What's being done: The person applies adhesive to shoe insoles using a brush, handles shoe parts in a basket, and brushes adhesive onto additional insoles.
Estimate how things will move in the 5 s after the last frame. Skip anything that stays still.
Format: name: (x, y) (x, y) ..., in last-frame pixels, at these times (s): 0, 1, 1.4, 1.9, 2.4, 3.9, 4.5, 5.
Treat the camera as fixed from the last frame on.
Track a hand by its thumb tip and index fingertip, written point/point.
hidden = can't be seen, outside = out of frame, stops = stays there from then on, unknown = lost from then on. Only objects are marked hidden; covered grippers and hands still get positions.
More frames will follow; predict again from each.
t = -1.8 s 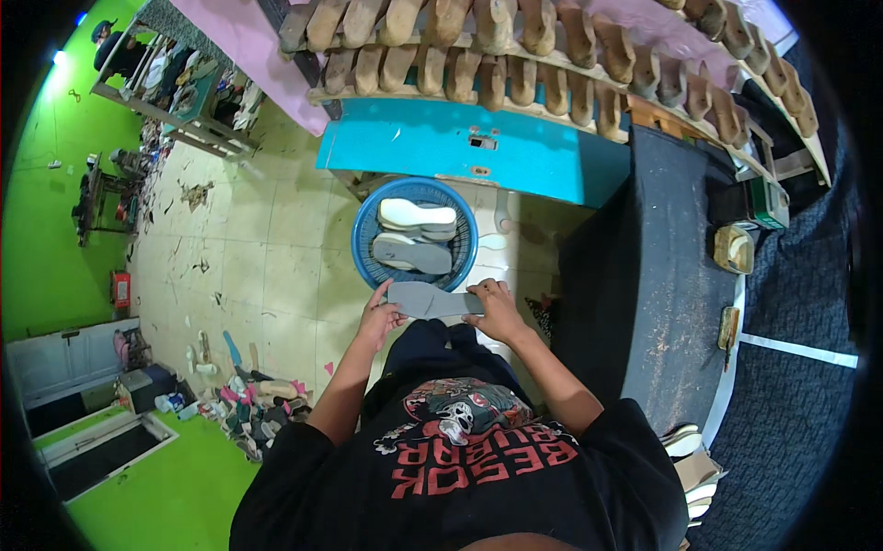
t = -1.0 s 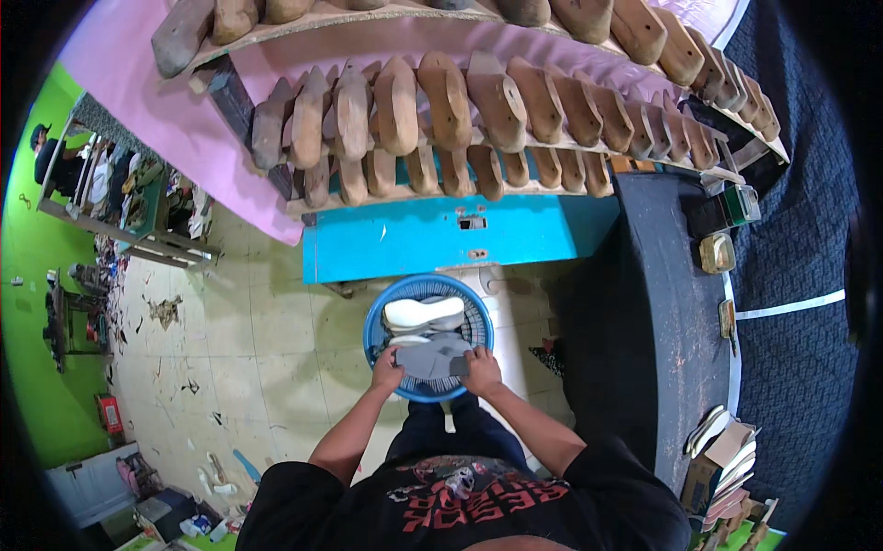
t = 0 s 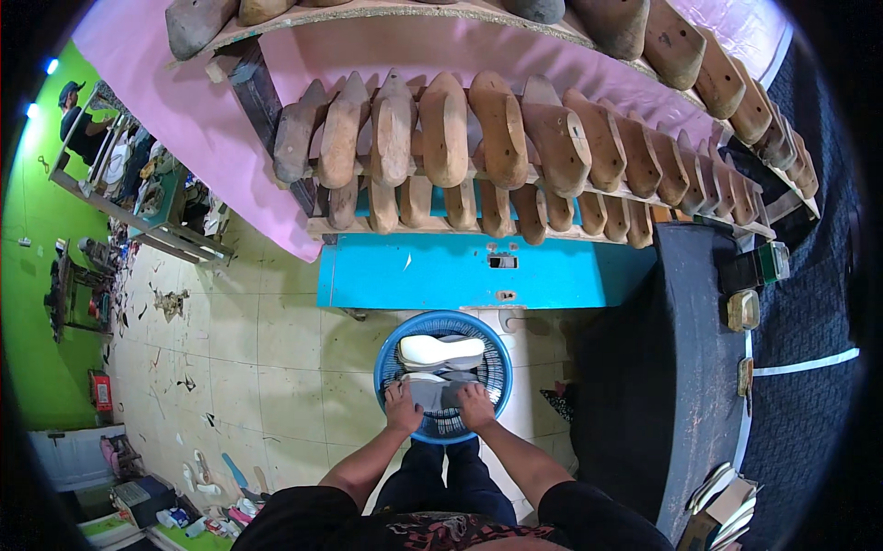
left hand: (420, 405)/(399, 375) (435, 424)/(430, 394) (421, 419)/(419, 394) (424, 412)/(438, 394) (456, 415)/(473, 399) (635, 456)/(644, 457) (685, 427)/(688, 431) (690, 454)/(693, 457)
right hand: (461, 410)/(459, 391) (455, 425)/(454, 395) (483, 431)/(479, 407) (510, 468)/(522, 450) (496, 489)/(510, 476) (600, 490)/(604, 478) (664, 466)/(665, 459) (694, 485)/(701, 480)

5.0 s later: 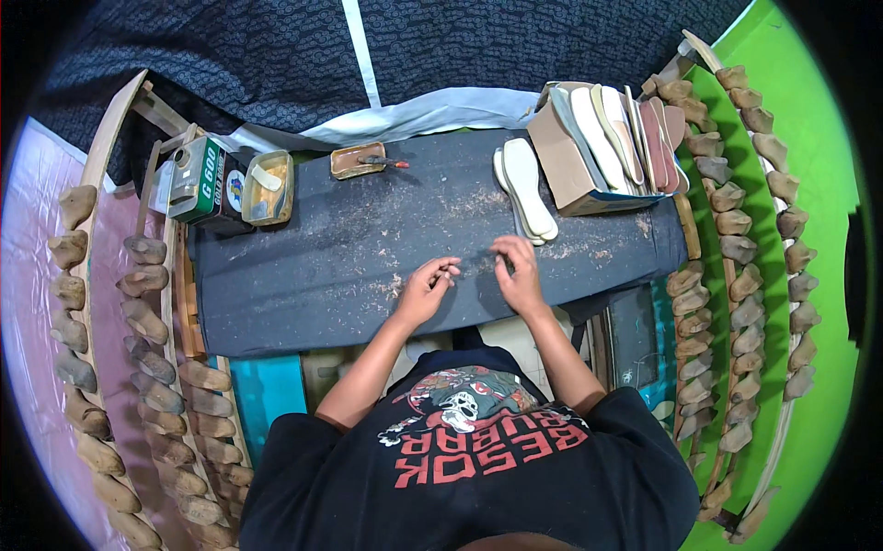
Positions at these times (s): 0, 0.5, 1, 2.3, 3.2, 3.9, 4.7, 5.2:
white sole with pink underside: (527, 189) (522, 179) (527, 175) (408, 261) (364, 268) (374, 249) (386, 239) (381, 244)
glue brush with red handle: (382, 161) (382, 161) (382, 161) (382, 161) (378, 148) (379, 141) (368, 166) (368, 195)
left hand: (448, 274)/(458, 261) (512, 230)/(510, 202) (519, 227)/(520, 201) (384, 249)/(417, 240) (333, 260)/(374, 243) (339, 240)/(379, 220) (352, 227)/(401, 212) (344, 233)/(391, 217)
right hand: (500, 260)/(495, 250) (520, 220)/(528, 193) (530, 219)/(529, 193) (406, 190)/(401, 161) (379, 135)/(385, 141) (397, 125)/(391, 130) (381, 172)/(380, 163) (381, 199)/(377, 189)

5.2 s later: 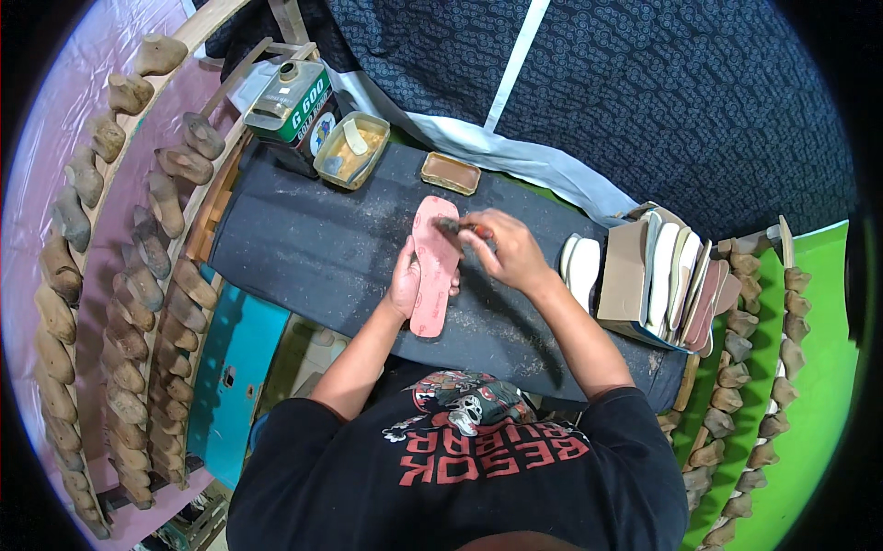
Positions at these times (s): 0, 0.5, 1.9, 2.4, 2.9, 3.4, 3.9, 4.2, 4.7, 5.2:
white sole with pink underside: (435, 267) (426, 262) (453, 259) (452, 262) (443, 263) (456, 264) (478, 268) (473, 269) stops
glue brush with red handle: (459, 227) (450, 225) (489, 183) (475, 204) (462, 247) (479, 243) (514, 231) (512, 251) (493, 268) (504, 261)
left hand: (406, 236)/(456, 247) (400, 233)/(447, 234) (430, 226)/(476, 236) (431, 231)/(476, 238) (421, 233)/(463, 237) (434, 228)/(476, 233) (464, 234)/(501, 249) (459, 232)/(499, 249) (454, 233)/(492, 244) (462, 234)/(497, 253)
right hand: (466, 235)/(467, 224) (465, 232)/(466, 219) (508, 185)/(503, 173) (488, 211)/(487, 197) (468, 260)/(467, 245) (485, 259)/(487, 240) (518, 246)/(523, 234) (520, 263)/(524, 251) (497, 285)/(500, 271) (508, 277)/(515, 264)

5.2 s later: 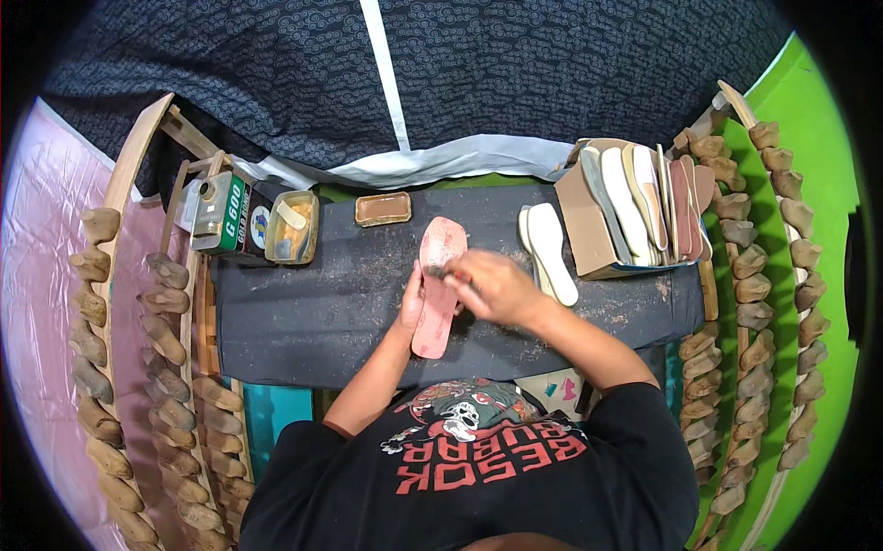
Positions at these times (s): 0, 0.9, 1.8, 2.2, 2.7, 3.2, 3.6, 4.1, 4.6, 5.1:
white sole with pink underside: (437, 289) (430, 290) (416, 294) stops
glue brush with red handle: (444, 273) (418, 254) (412, 285) (412, 281) (405, 293) (401, 304) (399, 290) (400, 347) (402, 289) (411, 279)
left hand: (412, 260)/(454, 261) (403, 265)/(443, 259) (387, 270)/(431, 265) (386, 274)/(428, 267) (380, 277)/(425, 270) (378, 278)/(419, 264) (379, 276)/(418, 266) (376, 278)/(411, 259) (377, 276)/(413, 263) (378, 278)/(417, 264)
right hand: (453, 286)/(454, 271) (437, 258)/(433, 245) (437, 288)/(434, 277) (440, 283)/(433, 272) (431, 294)/(428, 281) (430, 305)/(423, 294) (423, 290)/(422, 279) (419, 355)/(412, 341) (424, 298)/(420, 286) (430, 289)/(425, 274)

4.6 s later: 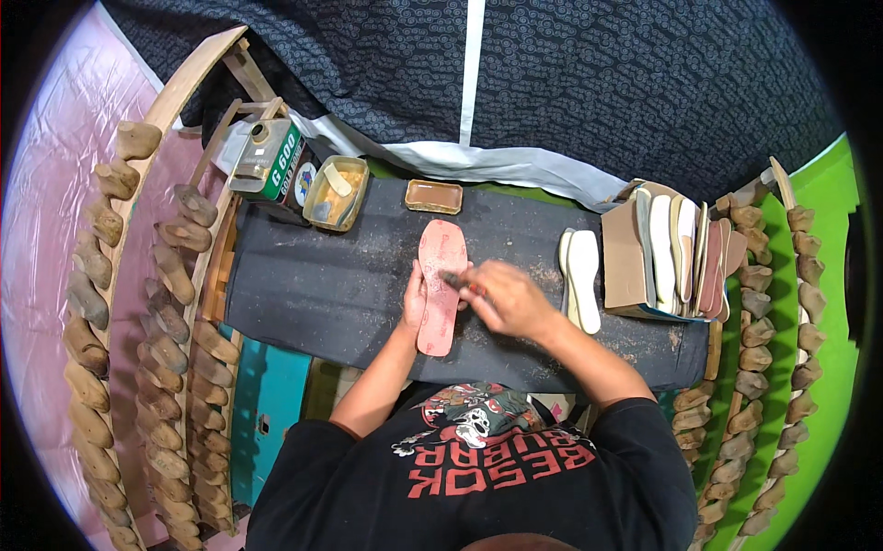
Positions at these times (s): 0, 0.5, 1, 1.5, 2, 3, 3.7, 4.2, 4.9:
white sole with pink underside: (441, 288) (442, 289) (434, 281) (443, 283) (422, 278) (400, 293) (424, 285) (426, 278) (389, 383)
glue brush with red handle: (459, 281) (469, 274) (448, 332) (466, 259) (437, 305) (459, 199) stops
left hand: (414, 261)/(453, 256) (415, 263)/(457, 258) (406, 256)/(447, 249) (412, 257)/(458, 251) (390, 255)/(431, 246) (367, 272)/(407, 260) (395, 262)/(425, 255) (406, 271)/(404, 252) (373, 385)/(346, 371)
right hand: (468, 295)/(468, 281) (475, 287)/(474, 271) (458, 351)/(456, 335) (477, 270)/(476, 255) (452, 306)/(450, 295) (476, 192)/(480, 191) (440, 309)/(419, 318) (439, 312)/(432, 309) (423, 389)/(401, 380)

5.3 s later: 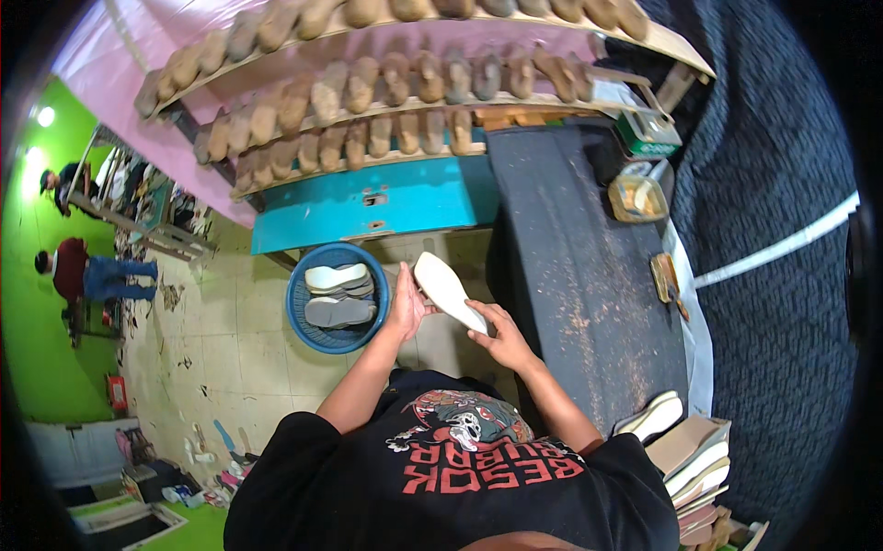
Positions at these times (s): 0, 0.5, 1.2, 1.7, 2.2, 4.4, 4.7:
white sole with pink underside: (450, 292) (338, 296) (327, 326) (326, 330) (336, 314) stops
left hand: (406, 265)/(433, 264) (310, 286)/(317, 278) (310, 335)/(302, 321) (308, 335)/(305, 321) (326, 323)/(316, 310) (319, 405)/(310, 393) (318, 396)/(313, 384)
right hand: (473, 335)/(470, 303) (364, 321)/(367, 296) (353, 335)/(349, 316) (351, 340)/(348, 320) (354, 327)/(351, 310) unknown

